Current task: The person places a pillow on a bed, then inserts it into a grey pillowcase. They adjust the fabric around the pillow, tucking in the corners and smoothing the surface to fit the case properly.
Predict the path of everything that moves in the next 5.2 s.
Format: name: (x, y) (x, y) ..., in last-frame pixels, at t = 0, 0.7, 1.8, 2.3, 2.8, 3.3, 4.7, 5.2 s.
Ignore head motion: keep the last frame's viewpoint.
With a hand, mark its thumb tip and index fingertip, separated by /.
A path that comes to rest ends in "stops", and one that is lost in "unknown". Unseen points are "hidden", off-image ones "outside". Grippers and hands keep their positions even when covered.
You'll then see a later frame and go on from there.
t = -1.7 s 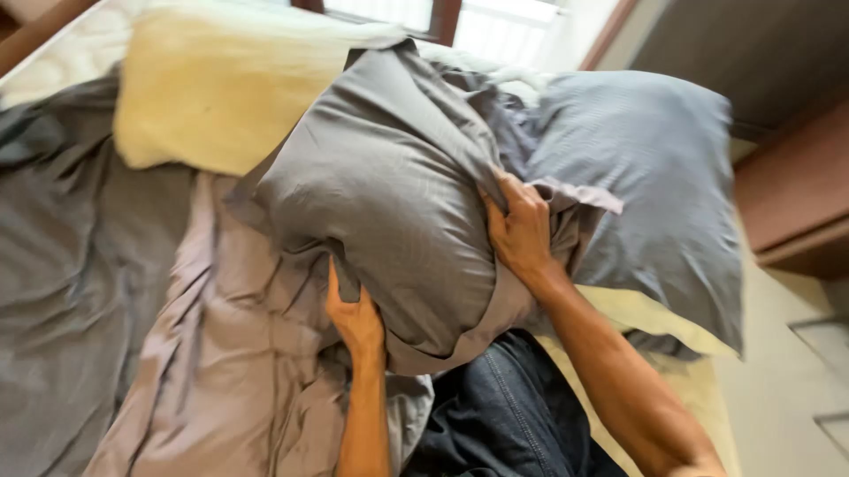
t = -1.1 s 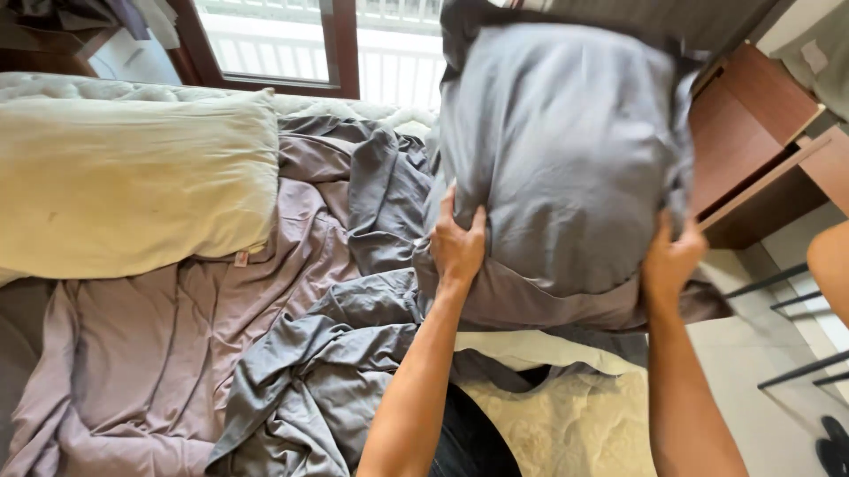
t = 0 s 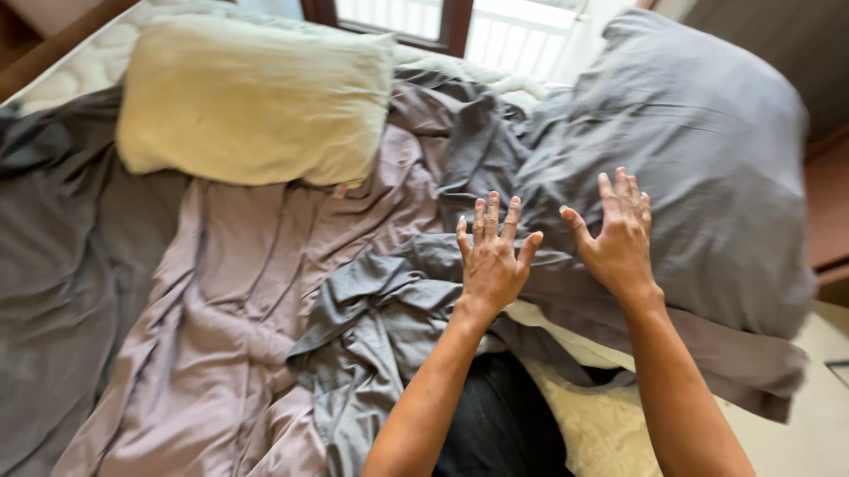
cream pillow: (259, 103) (257, 138) (106, 366) (68, 465) outside outside outside outside
dark grey pillowcase: hidden outside outside outside outside outside outside (19, 278)
left hand: (540, 236)/(515, 197) (334, 267)/(307, 249) (219, 392)/(225, 376) (264, 453)/(191, 434) (353, 453)/(340, 444) unknown
right hand: (565, 212)/(608, 175) (340, 202)/(347, 201) (281, 397)/(288, 389) (333, 395)/(301, 381) (301, 408)/(296, 379) (299, 343)/(306, 289) (206, 265)/(206, 238) (230, 278)/(228, 251)

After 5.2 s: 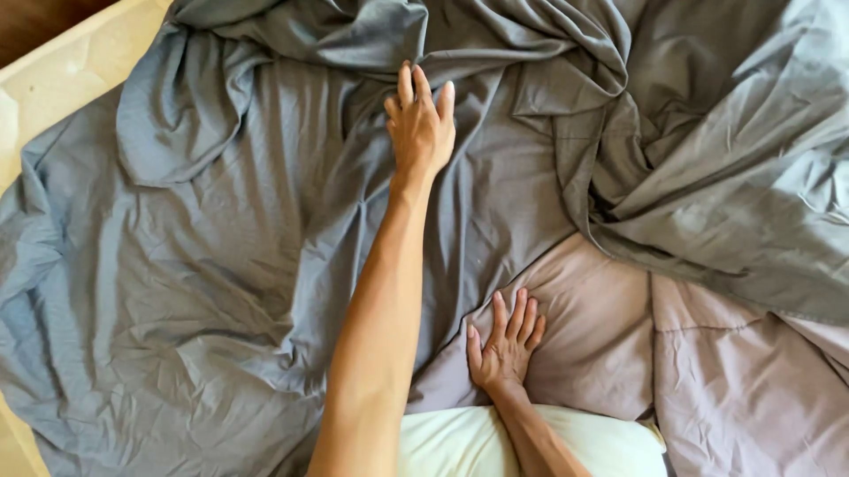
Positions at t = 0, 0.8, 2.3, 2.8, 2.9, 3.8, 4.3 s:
dark grey pillowcase: (292, 60) outside hidden hidden hidden outside hidden
left hand: (451, 95)/(418, 74) outside unknown
right hand: (472, 326)/(503, 293) (548, 325)/(511, 324) unknown

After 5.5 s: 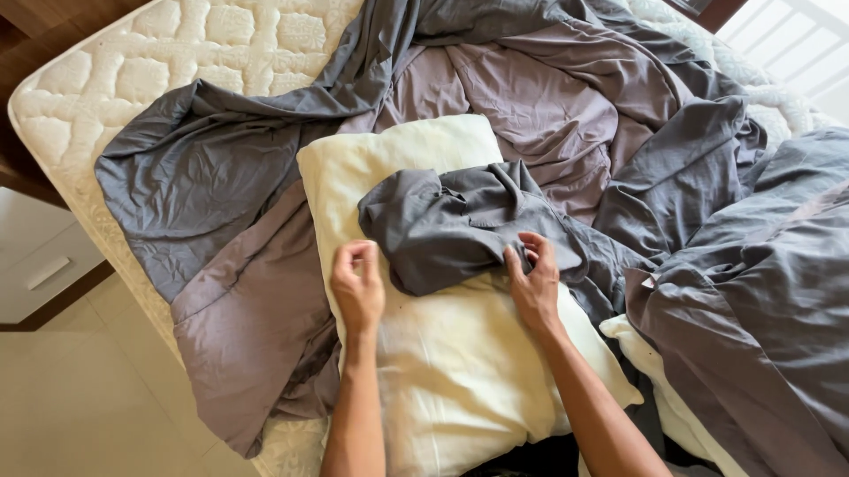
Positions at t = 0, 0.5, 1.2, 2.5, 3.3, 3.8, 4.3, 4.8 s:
dark grey pillowcase: (458, 228) (467, 226) (458, 224) (453, 253) (464, 247) (456, 231) (451, 233) (468, 225)
left hand: (375, 246)/(374, 253) (501, 237)/(485, 203) (269, 154)/(270, 156) (373, 236)/(365, 230) (418, 200)/(417, 198) (401, 214)/(394, 202) (453, 210)/(448, 199) (389, 153)/(379, 151)
right hand: (507, 251)/(517, 239) (500, 265)/(500, 262) (565, 247)/(566, 247) (629, 271)/(618, 276) (558, 280)/(561, 271) (522, 248)/(533, 228) (505, 186)/(509, 166) (536, 139)/(536, 150)

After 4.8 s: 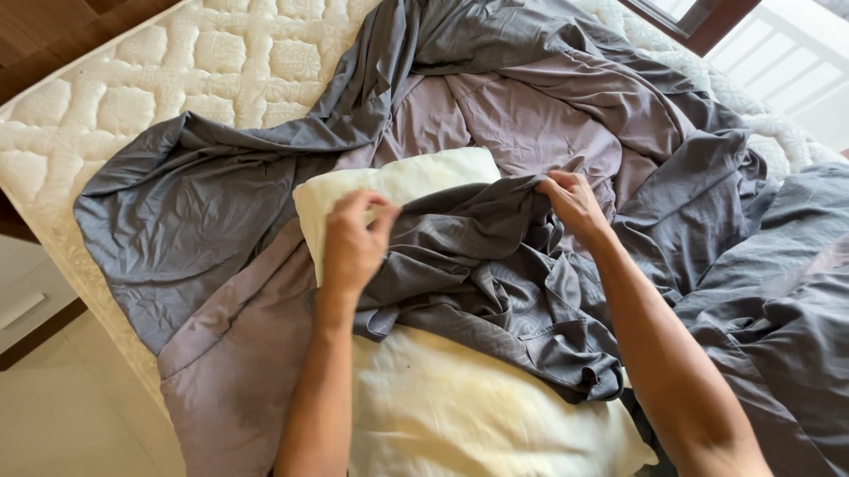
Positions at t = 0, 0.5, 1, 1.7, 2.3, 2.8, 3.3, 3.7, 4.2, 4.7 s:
dark grey pillowcase: (478, 272) (485, 273) (489, 268) (489, 268) (469, 256) (466, 230) (411, 183) (415, 187) (412, 172) (412, 204)
left hand: (396, 206)/(385, 203) (461, 222)/(454, 221) (447, 221)/(440, 217) (400, 226)/(404, 212) (265, 146)/(261, 131) (318, 134)/(329, 122) (421, 240)/(409, 207) (432, 275)/(418, 252) (382, 191)/(383, 194) (442, 284)/(444, 268)
right hand: (545, 180)/(545, 190) (549, 171)/(554, 194) (526, 145)/(527, 135) (543, 156)/(538, 149) (609, 218)/(616, 216) (596, 115)/(596, 136) (488, 273)/(480, 218) (501, 257)/(495, 247) (541, 175)/(545, 171) (451, 294)/(450, 281)

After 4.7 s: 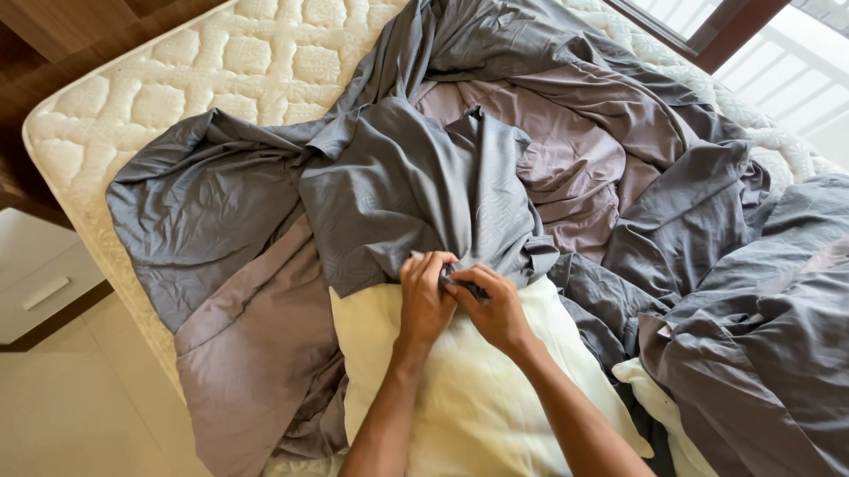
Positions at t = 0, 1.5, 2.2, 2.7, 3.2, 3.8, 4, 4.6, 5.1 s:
dark grey pillowcase: (422, 199) (408, 204) (398, 191) (437, 65) (455, 209) (429, 212) (427, 208) (430, 166) (421, 17)
left hand: (448, 277)/(451, 261) (367, 227)/(375, 234) (303, 150)/(307, 143) outside (359, 239)/(360, 228) (429, 282)/(402, 209) (446, 247)/(426, 213) (296, 94)/(293, 79) (277, 4)/outside
right hand: (456, 287)/(456, 275) (500, 213)/(494, 193) (550, 178)/(533, 156) (653, 28)/outside (574, 146)/(572, 134) (531, 242)/(518, 221) (536, 191)/(524, 164) (543, 90)/(542, 73) (575, 17)/outside

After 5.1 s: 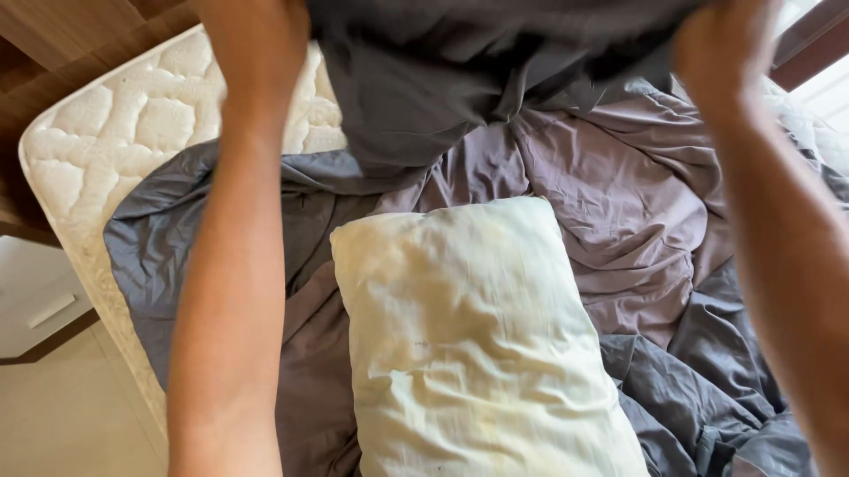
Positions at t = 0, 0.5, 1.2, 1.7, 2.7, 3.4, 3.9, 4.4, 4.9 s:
cream pillow: (471, 351) (471, 351) (471, 351) (480, 358) (465, 356) (458, 364) (460, 371) (459, 367) (473, 373)
dark grey pillowcase: (471, 60) (406, 162) (420, 193) (431, 186) (438, 186) (446, 194) (437, 205) (434, 196) (438, 203)
left hand: (290, 48)/(294, 14) (296, 195)/(286, 182) (337, 338)/(320, 316) (482, 287)/(476, 276) (430, 334)/(431, 332) (359, 258)/(371, 240) (336, 293)/(336, 261) (318, 211)/(314, 192) (297, 305)/(305, 277)
right hand: (672, 68)/(664, 31) (498, 168)/(491, 169) (486, 216)/(482, 194) (492, 212)/(497, 203) (553, 234)/(543, 211) (552, 286)/(545, 275) (435, 329)/(433, 302) (439, 296)/(440, 284) (476, 304)/(478, 288)

